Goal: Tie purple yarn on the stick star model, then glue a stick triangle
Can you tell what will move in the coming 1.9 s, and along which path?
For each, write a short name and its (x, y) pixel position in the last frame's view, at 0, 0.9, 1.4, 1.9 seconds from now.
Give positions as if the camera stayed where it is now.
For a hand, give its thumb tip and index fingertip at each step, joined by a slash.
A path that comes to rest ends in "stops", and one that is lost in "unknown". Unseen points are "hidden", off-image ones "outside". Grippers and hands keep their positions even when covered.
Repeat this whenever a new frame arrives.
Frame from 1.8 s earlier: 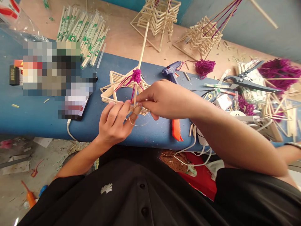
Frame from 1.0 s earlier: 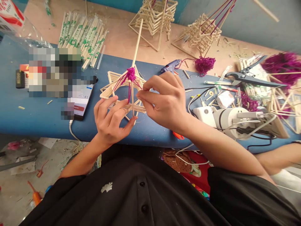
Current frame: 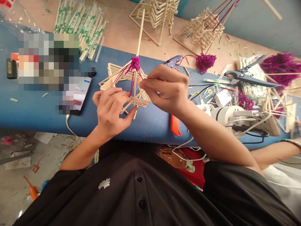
left hand: (134, 106)/(130, 101) (146, 115)/(143, 96) stops

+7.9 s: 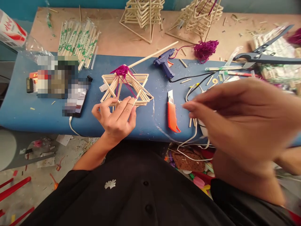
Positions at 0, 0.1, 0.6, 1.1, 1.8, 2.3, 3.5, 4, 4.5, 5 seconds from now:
thin white wire string: (158, 127) (158, 143) (155, 140) (156, 137) (159, 155) (154, 144) (148, 127) (145, 125) (146, 124) (138, 126)
left hand: (133, 110)/(135, 98) (134, 110)/(136, 98) (134, 110)/(136, 99) (135, 110)/(138, 99) (147, 114)/(156, 114) (139, 112)/(144, 111) (141, 107)/(137, 99) (140, 107)/(137, 100) (139, 108)/(139, 100) (137, 104)/(135, 103)
right hand: (188, 104)/(197, 102) (162, 103)/(174, 104) (148, 97)/(156, 102) (150, 99)/(153, 102) (149, 121)/(152, 120) (152, 115)/(155, 116) (147, 94)/(144, 99) (144, 94)/(141, 99) (143, 94)/(139, 96) (140, 90)/(134, 93)

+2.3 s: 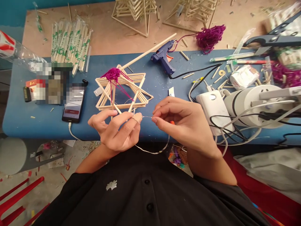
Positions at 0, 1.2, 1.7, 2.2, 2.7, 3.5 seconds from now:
stick star model with purple yarn and handle: (123, 90) (120, 88) (120, 88) (120, 88) (120, 88) (119, 94)
thin white wire string: (153, 152) (147, 132) (143, 130) (144, 129) (135, 132) (135, 80)
left hand: (136, 116)/(141, 117) (139, 110)/(133, 102) (137, 110)/(134, 103) (137, 111)/(136, 104) (134, 108)/(132, 106) (124, 116)/(124, 115)
right hand: (150, 120)/(153, 121) (144, 96)/(141, 101) (141, 96)/(138, 101) (140, 96)/(136, 99) (136, 93)/(129, 97) unknown

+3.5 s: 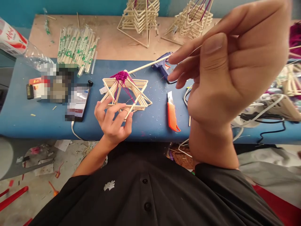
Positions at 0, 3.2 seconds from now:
stick star model with purple yarn and handle: (126, 94) (130, 102)
thin white wire string: (150, 78) (152, 109)
right hand: (208, 34)/(208, 56) (186, 86)/(174, 83)

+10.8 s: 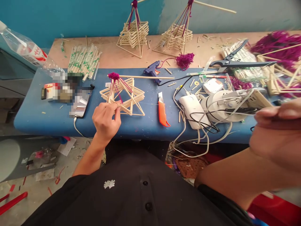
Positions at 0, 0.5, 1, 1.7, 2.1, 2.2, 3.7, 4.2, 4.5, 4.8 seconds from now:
thin white wire string: hidden (169, 126) (152, 108) (137, 106) (137, 104) (136, 102) (133, 105) (132, 103) stops
left hand: (118, 107)/(121, 106) (127, 114)/(128, 107) (132, 113)/(137, 108) (132, 112)/(135, 107) (131, 113)/(135, 107) (130, 113)/(135, 107) (130, 110)/(128, 101) (128, 112)/(133, 107) (129, 115)/(132, 107) (128, 115)/(132, 109)

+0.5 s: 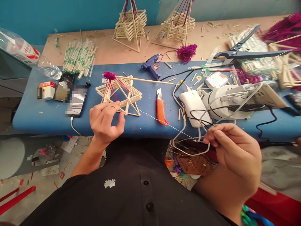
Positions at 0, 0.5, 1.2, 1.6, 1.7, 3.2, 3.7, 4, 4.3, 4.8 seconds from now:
thin white wire string: (167, 124) (148, 106) (133, 104) (132, 102) (132, 100) (128, 104) (127, 101) (128, 102) (128, 101) (125, 101)
left hand: (122, 113)/(122, 106) (128, 112)/(133, 106) (129, 110)/(131, 105) (127, 111)/(131, 106) (126, 112)/(130, 106) (126, 109)/(123, 100) (124, 111)/(129, 106) (125, 113)/(128, 106) (123, 114)/(127, 108) (125, 117)/(124, 108)
right hand: (207, 130)/(210, 132) (166, 105)/(161, 102) (133, 103)/(136, 105) (141, 107)/(134, 102) (141, 105)/(136, 100) (138, 97)/(132, 97) (132, 97)/(129, 97) (133, 99)/(130, 99) (133, 98)/(129, 98) (129, 98)/(125, 98)

